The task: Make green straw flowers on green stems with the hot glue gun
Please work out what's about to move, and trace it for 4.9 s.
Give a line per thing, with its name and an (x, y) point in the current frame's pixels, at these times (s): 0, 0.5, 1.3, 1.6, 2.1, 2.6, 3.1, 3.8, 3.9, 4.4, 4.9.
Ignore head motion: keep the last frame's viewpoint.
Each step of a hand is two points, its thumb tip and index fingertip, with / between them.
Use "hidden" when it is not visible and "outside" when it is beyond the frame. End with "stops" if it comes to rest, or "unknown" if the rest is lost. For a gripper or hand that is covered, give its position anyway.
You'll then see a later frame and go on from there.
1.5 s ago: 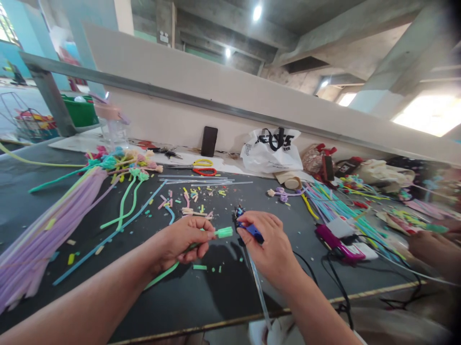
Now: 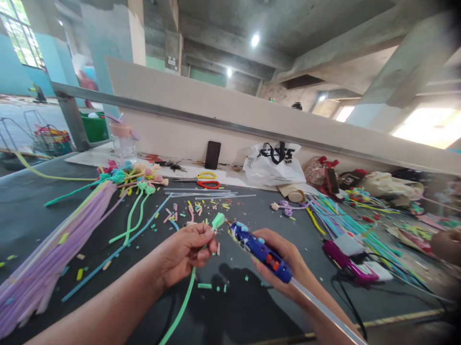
green straw flower on a long green stem: (212, 228) (214, 228) (214, 229) (214, 229) (215, 230) (213, 226) (211, 225) (221, 243) (223, 246) (225, 251) (225, 254)
blue hot glue gun: (261, 251) (263, 254) (259, 255) (258, 257) (261, 254) (261, 249) (246, 246) (251, 250) stops
short green straw piece: (205, 286) (205, 286) (205, 286) (205, 286) (205, 286) (205, 286) (205, 286) (243, 250) (242, 250) (234, 252) (234, 254)
left hand: (217, 235)/(209, 240) (217, 234)/(209, 242) (216, 235)/(209, 241) (217, 234)/(210, 241) (217, 235)/(209, 242) (214, 232)/(207, 237) (211, 233)/(205, 236) (222, 245)/(215, 252) (222, 247)/(216, 255) (224, 252)/(219, 258) (225, 256)/(221, 261)
right hand: (259, 260)/(254, 248) (257, 263)/(256, 258) (257, 266)/(262, 267) (257, 267)/(264, 269) (260, 264)/(265, 265) (260, 257)/(258, 254) (247, 255)/(239, 252) (253, 248)/(248, 258) (254, 247)/(247, 255) (246, 252)/(238, 258) (246, 254)/(237, 260)

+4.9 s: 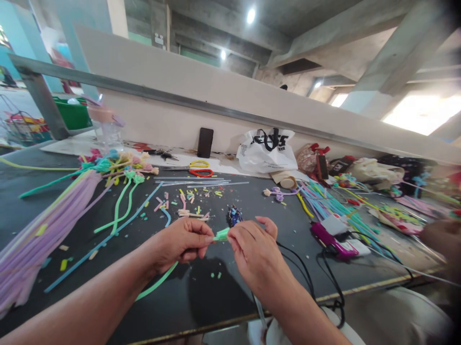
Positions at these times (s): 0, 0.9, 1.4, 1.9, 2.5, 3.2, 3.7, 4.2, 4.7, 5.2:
green straw flower on a long green stem: (215, 238) (215, 238) (215, 240) (215, 237) (205, 224) (202, 213) (203, 213) (204, 213) (201, 210) (186, 193)
blue hot glue gun: (235, 218) (235, 218) (235, 218) (235, 218) (239, 227) (248, 238) (245, 241) (245, 239) (248, 241) (245, 233)
left hand: (215, 239)/(212, 244) (214, 240)/(210, 243) (213, 240)/(211, 243) (215, 236)/(210, 239) (210, 227)/(202, 233) (203, 215)/(200, 222) (204, 216)/(201, 222) (203, 216)/(201, 223) (201, 213)/(197, 221) (189, 197)/(183, 204)
right hand: (236, 237)/(227, 243) (236, 241)/(232, 232) (234, 240)/(231, 240) (235, 237)/(231, 228) (258, 239)/(246, 224) (248, 244)/(242, 233) (245, 247)/(245, 244) (243, 245)/(249, 245) (246, 244)/(248, 243) (253, 239)/(246, 231)

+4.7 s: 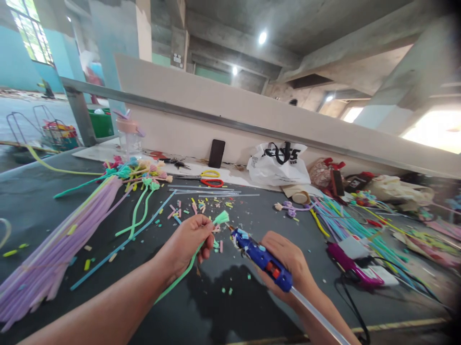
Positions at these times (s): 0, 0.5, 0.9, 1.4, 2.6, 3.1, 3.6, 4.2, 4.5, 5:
green straw flower on a long green stem: (215, 222) (202, 205) (155, 238) (174, 276) (202, 268) (203, 269) (204, 270) (203, 266) (217, 263) (235, 255)
blue hot glue gun: (262, 259) (256, 250) (254, 256) (245, 236) stops
left hand: (215, 225)/(211, 233) (205, 209)/(199, 216) (160, 240)/(152, 251) (176, 274)/(168, 287) (199, 269)/(196, 282) (200, 270)/(197, 283) (200, 271)/(197, 284) (200, 267)/(196, 278) (218, 262)/(211, 273) (235, 256)/(233, 257)
right hand: (259, 261)/(262, 261) (264, 256)/(257, 247) (268, 257)/(251, 243) (195, 243)/(197, 247) (224, 263)/(222, 273) (225, 263)/(221, 272) (225, 267)/(221, 273) (231, 263)/(224, 254) (231, 276)/(230, 246) (244, 260)/(240, 245)

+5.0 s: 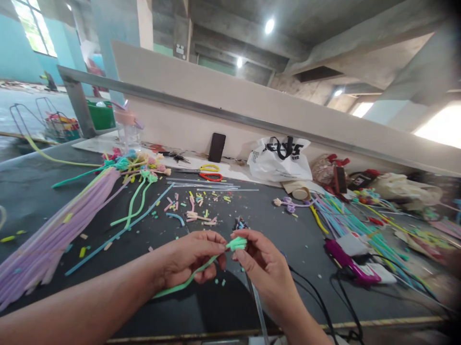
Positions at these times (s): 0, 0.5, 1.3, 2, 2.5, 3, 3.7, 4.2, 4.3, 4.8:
green straw flower on a long green stem: (228, 246) (224, 244) (224, 247) (224, 247) (222, 251) (221, 254) (224, 261) (222, 247) (219, 243) (230, 248)
left hand: (229, 247)/(227, 249) (223, 235)/(222, 249) (228, 247)/(228, 248) (230, 248)/(228, 254) (230, 254)/(225, 257) (223, 257)/(219, 250) (217, 260)/(220, 262) (223, 245)/(206, 234) (223, 242)/(205, 231) (229, 250)/(213, 239)
right hand: (237, 251)/(234, 237) (235, 249)/(229, 232) (234, 246)/(227, 233) (232, 248)/(225, 242) (234, 246)/(227, 248) (233, 244)/(228, 245) (227, 247)/(221, 248) (237, 241)/(230, 236) (231, 246)/(226, 240) (232, 252)/(228, 251)

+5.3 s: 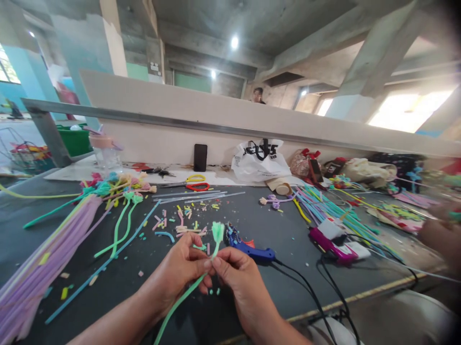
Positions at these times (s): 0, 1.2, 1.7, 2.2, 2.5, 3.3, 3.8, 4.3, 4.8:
green straw flower on a long green stem: (216, 247) (214, 249) (210, 239) (192, 230) (196, 246) (204, 269) (205, 274) (202, 269) (200, 265)
left hand: (219, 260)/(202, 248) (218, 259)/(218, 276) (210, 247)/(209, 251) (196, 232)/(189, 240) (192, 250)/(192, 260) (191, 272)/(201, 273) (189, 278)/(200, 280) (194, 268)/(198, 278) (195, 263)/(195, 272)
right hand: (212, 258)/(214, 266) (210, 253)/(217, 272) (209, 254)/(214, 266) (236, 249)/(241, 275) (229, 254)/(230, 267) (217, 274)/(218, 261) (218, 273)/(216, 268) (223, 259)/(217, 256) (222, 284)/(218, 261)

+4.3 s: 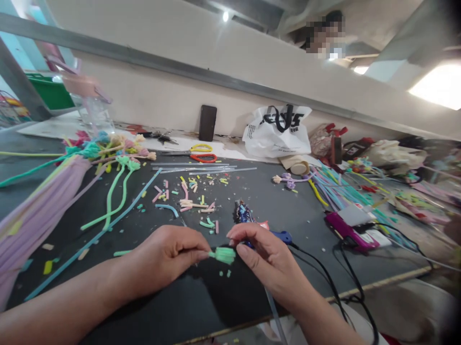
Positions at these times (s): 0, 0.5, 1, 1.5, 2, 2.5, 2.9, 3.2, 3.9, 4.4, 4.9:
green straw flower on a long green stem: (215, 255) (214, 252) (216, 264) (216, 266) (218, 273) (212, 261) (217, 278) (218, 281) (212, 244) (208, 236) (211, 250)
left hand: (205, 253)/(209, 264) (208, 250)/(206, 260) (207, 262)/(212, 271) (208, 262)/(212, 275) (212, 267)/(213, 281) (194, 255)/(211, 263) (191, 285)/(213, 280) (191, 299)/(216, 294) (210, 242)/(204, 255) (203, 242)/(198, 249) (209, 253)/(205, 262)
right hand: (241, 246)/(234, 242) (241, 277)/(239, 251) (237, 276)/(230, 261) (238, 278)/(228, 271) (241, 282)/(227, 277) (242, 280)/(236, 250) (229, 281)/(227, 269) (229, 281)/(229, 269) (243, 245)/(229, 235) (235, 251)/(231, 233) (232, 254)/(221, 249)

